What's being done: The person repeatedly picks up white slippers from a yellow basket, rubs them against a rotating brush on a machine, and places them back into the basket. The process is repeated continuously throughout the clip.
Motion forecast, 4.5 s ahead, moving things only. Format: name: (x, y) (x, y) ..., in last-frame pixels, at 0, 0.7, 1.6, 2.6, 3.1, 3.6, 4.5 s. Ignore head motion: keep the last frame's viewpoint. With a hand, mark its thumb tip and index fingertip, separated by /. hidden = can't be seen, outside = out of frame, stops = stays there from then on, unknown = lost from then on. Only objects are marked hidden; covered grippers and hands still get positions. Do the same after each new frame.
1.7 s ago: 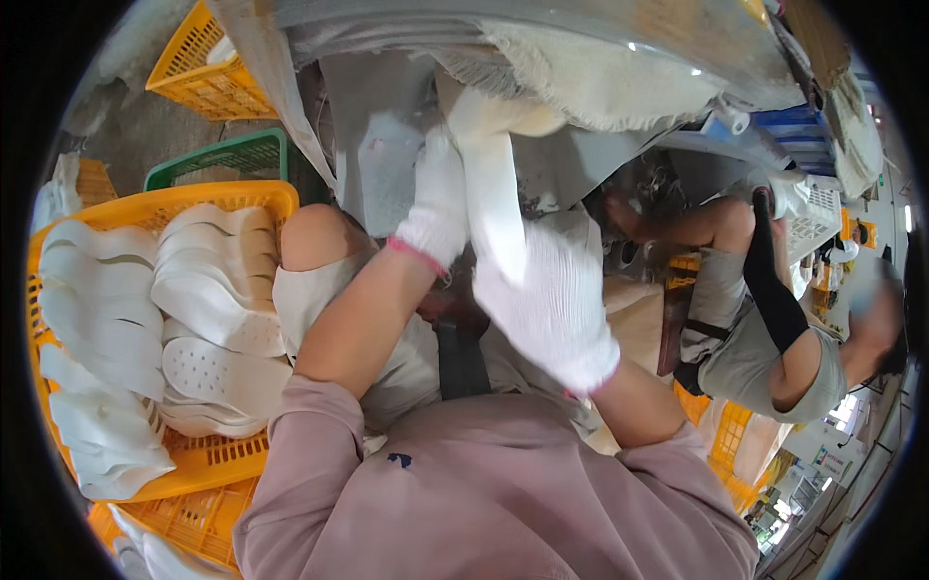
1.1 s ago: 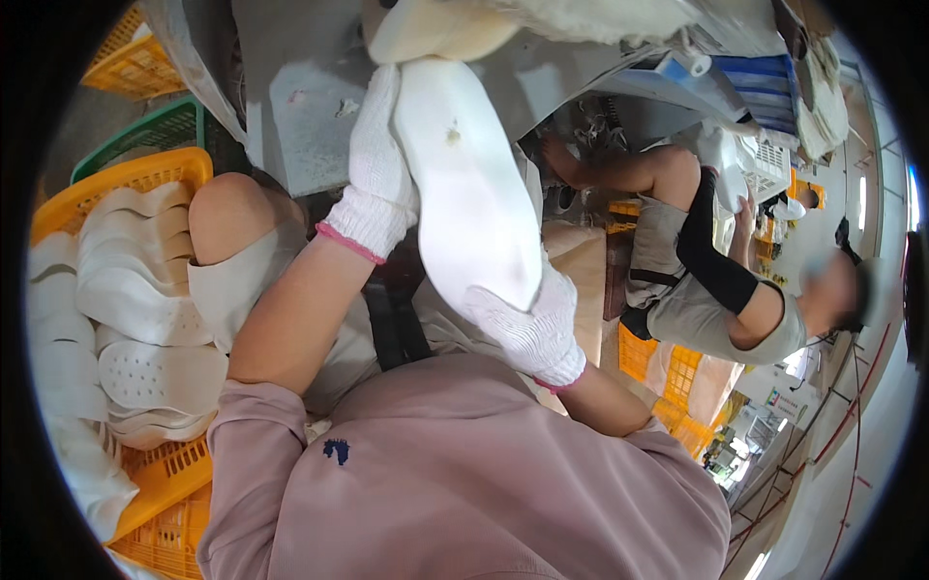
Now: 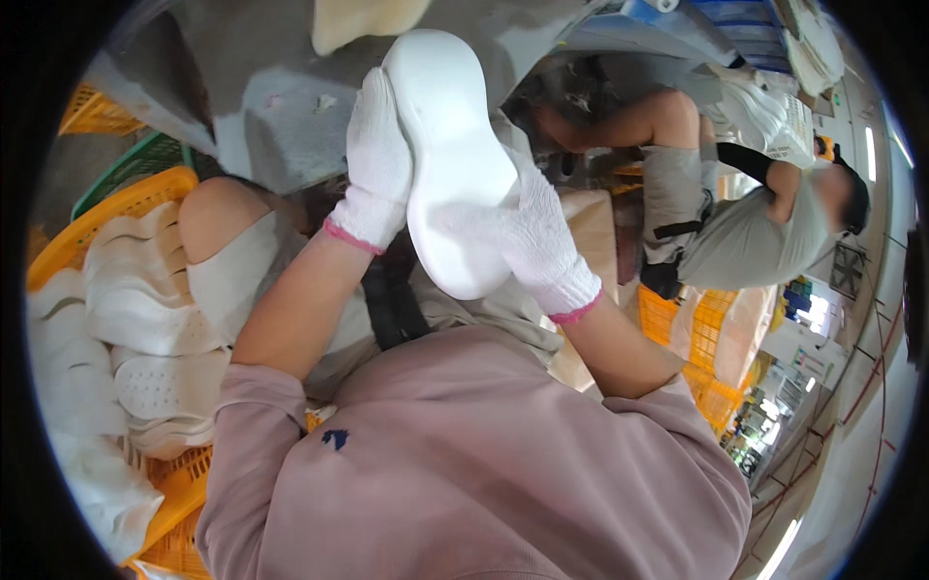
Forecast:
white slipper: (451, 162) (379, 108) (396, 133) hidden hidden hidden hidden
white slipper: (148, 319) (148, 319) (148, 319) (163, 263) (174, 308) (280, 308) (480, 42)
left hand: (391, 77)/(412, 66) (349, 50)/(353, 35) (306, 67)/(343, 51) (198, 281)/(131, 270) (192, 300)/(167, 272) (131, 340)/(121, 326) (423, 6)/(436, 13)
right hand: (466, 212)/(475, 176) (343, 152)/(364, 111) (373, 178)/(393, 109) (539, 230)/(543, 201) (180, 327)/(144, 258) (363, 261)/(347, 240) (522, 65)/(526, 36)

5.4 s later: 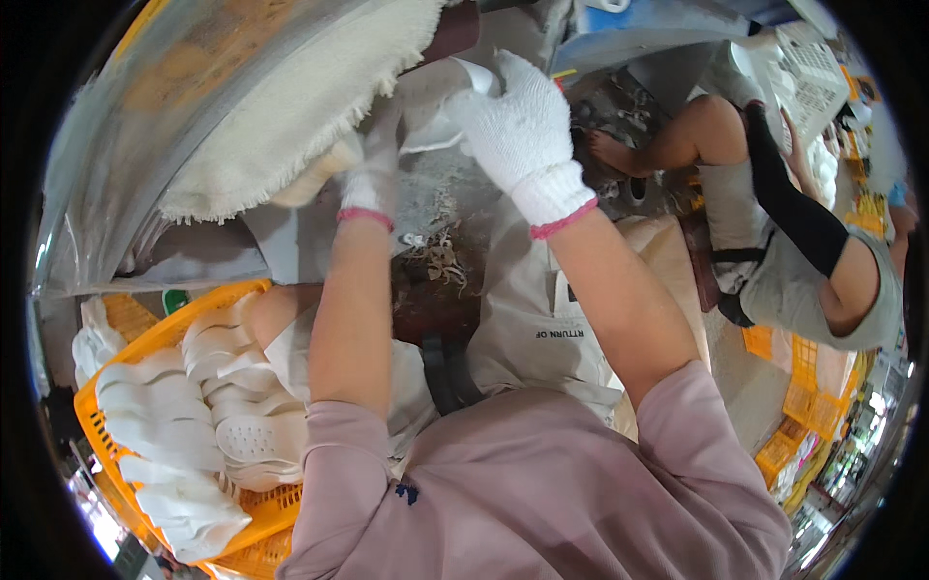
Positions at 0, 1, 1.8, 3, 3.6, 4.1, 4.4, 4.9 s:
white slipper: (440, 104) (361, 190) (375, 230) (402, 261) (452, 248) hidden hidden hidden
white slipper: hidden (239, 377) (239, 377) (239, 377) (239, 377) (239, 377) (239, 377) (258, 352)
left hand: (378, 88)/(365, 86) (326, 148)/(356, 133) (364, 145)/(387, 128) (352, 174)/(371, 155) (375, 166)/(404, 146) (337, 397)/(391, 374) (384, 515)/(382, 458) (256, 361)/(235, 348)
right hand: (456, 95)/(491, 70) (379, 229)/(361, 180) (361, 287)/(364, 208) (363, 274)/(386, 225) (510, 327)/(501, 292) (646, 368)/(656, 351) (629, 332)/(629, 315) (569, 281)/(561, 254)

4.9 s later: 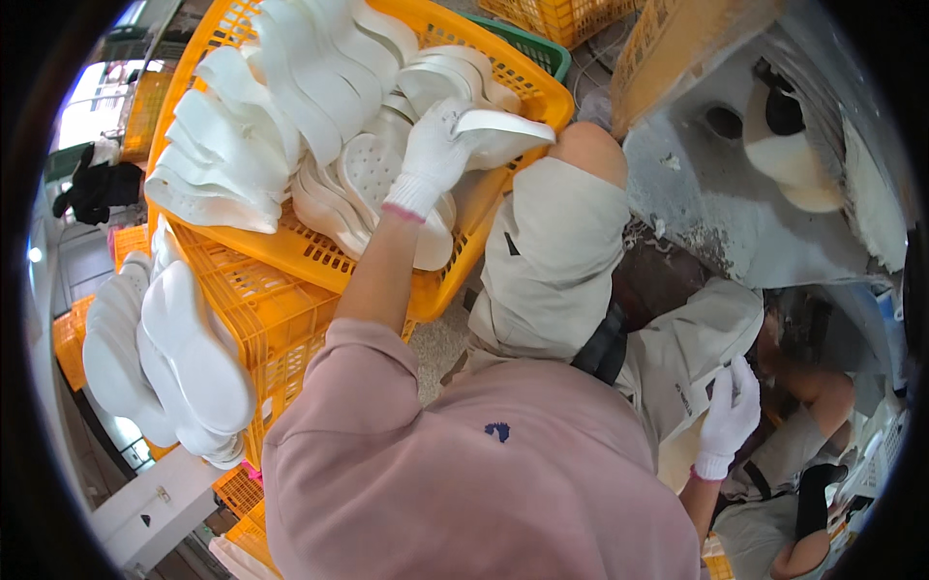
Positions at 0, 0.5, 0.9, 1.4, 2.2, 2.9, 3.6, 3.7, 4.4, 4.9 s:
white slipper: (496, 136) (755, 319) (807, 271) (753, 223) (753, 259) (748, 201) (731, 237) (725, 237) (744, 195) (737, 215)
left hand: (486, 139)/(478, 108) (758, 270)/(753, 253) (792, 193)/(795, 202) (736, 215)/(732, 199) (768, 241)/(763, 230) (724, 135)/(740, 151) (740, 142)/(753, 145) (725, 150)/(748, 178) (725, 151)/(739, 157) (722, 158)/(737, 173)
right hand: (723, 377)/(735, 358) (751, 391)/(766, 374) (800, 321)/(824, 306) (811, 223)/(813, 229) (817, 216)/(818, 223) (736, 231)/(759, 208) (700, 239)/(733, 196) (695, 256)/(748, 223) (719, 206)/(755, 200) (719, 207)/(747, 205)

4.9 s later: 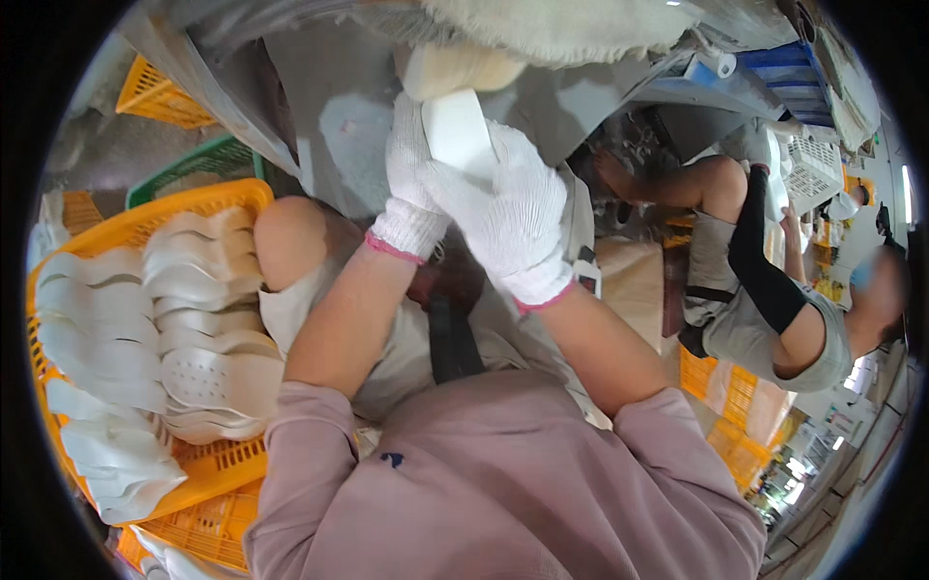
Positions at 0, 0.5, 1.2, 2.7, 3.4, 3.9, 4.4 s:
white slipper: (464, 145) (464, 127) (478, 185) hidden hidden hidden hidden
white perforated slipper: (222, 380) (222, 380) (222, 380) hidden (203, 334) (264, 310) (631, 145)
left hand: (418, 104)/(447, 99) (403, 71)/(430, 73) (406, 65)/(427, 90) (253, 296)/(240, 277) (217, 311)/(167, 298) (258, 293)/(237, 250) (559, 86)/(571, 83)
right hand: (431, 163)/(464, 128) (454, 192)/(468, 185) (486, 197)/(491, 175) (556, 288)/(561, 261) (533, 301)/(537, 244) (525, 314)/(523, 253) (627, 212)/(640, 173)

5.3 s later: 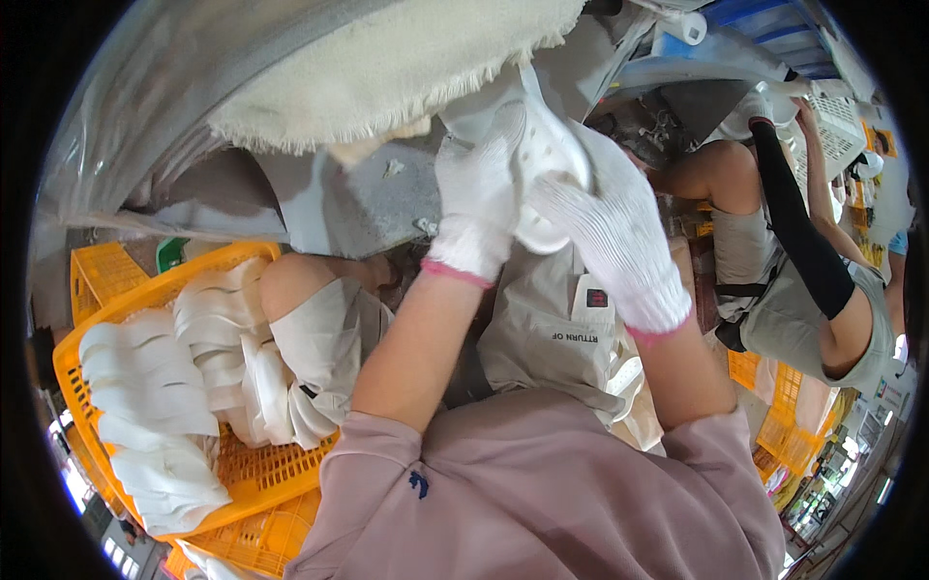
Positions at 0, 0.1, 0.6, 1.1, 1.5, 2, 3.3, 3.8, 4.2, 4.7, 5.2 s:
white perforated slipper: (534, 157) (556, 121) (456, 175) (466, 198) (433, 175) (424, 155) hidden hidden hidden hidden hidden
white gooseneck lamp: (646, 29) (646, 29) (646, 29) (646, 29) (646, 29) (646, 29) (646, 29) (646, 29) (659, 177) (591, 83) (579, 70)
left hand: (508, 120)/(500, 108) (511, 91)/(504, 88) (453, 168)/(438, 173) (414, 136)/(479, 127) (405, 135)/(430, 121) (444, 147)/(441, 139) (513, 297)/(495, 304) (512, 270)/(502, 265) (612, 277)/(578, 211) (563, 180)/(547, 168) (432, 163)/(412, 142)
right hand: (543, 154)/(560, 124) (566, 150)/(598, 112) (503, 78)/(526, 75) (487, 251)/(454, 214) (417, 214)/(427, 182) (405, 179)/(413, 164) (520, 379)/(514, 389) (638, 113)/(640, 109) (670, 94)/(664, 120) (628, 14)/(611, 34) (558, 132)/(530, 181)

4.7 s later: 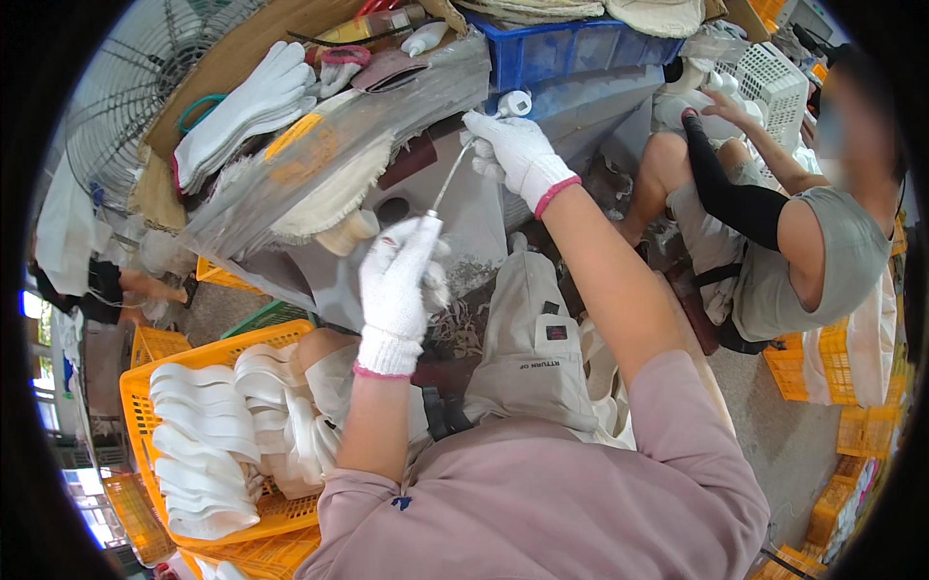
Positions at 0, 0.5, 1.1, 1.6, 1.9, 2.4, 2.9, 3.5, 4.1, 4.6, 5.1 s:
white slipper: hidden hidden hidden hidden hidden hidden hidden hidden (298, 446) (315, 450) (278, 479)
white gooseneck lamp: (453, 171) (421, 171) (424, 127) (468, 110) stops
left hand: (429, 228)/(433, 227) (363, 234)/(363, 230) (295, 201)/(296, 217) (328, 248)/(341, 262) (424, 316)/(424, 326) (429, 332)/(429, 337) (427, 327)/(421, 338) (301, 451)/(284, 443) (320, 449)/(303, 451) (298, 441)/(287, 431) (282, 454)/(269, 439)
right hand: (469, 116)/(468, 134) (409, 204)/(415, 234) (377, 174)/(377, 190) (417, 265)/(418, 270) (597, 378)/(590, 374) (567, 382)/(563, 380) (552, 339)/(551, 332) (494, 353)/(495, 339) (434, 381)/(420, 366) (317, 436)/(298, 420) (295, 404)/(293, 399)

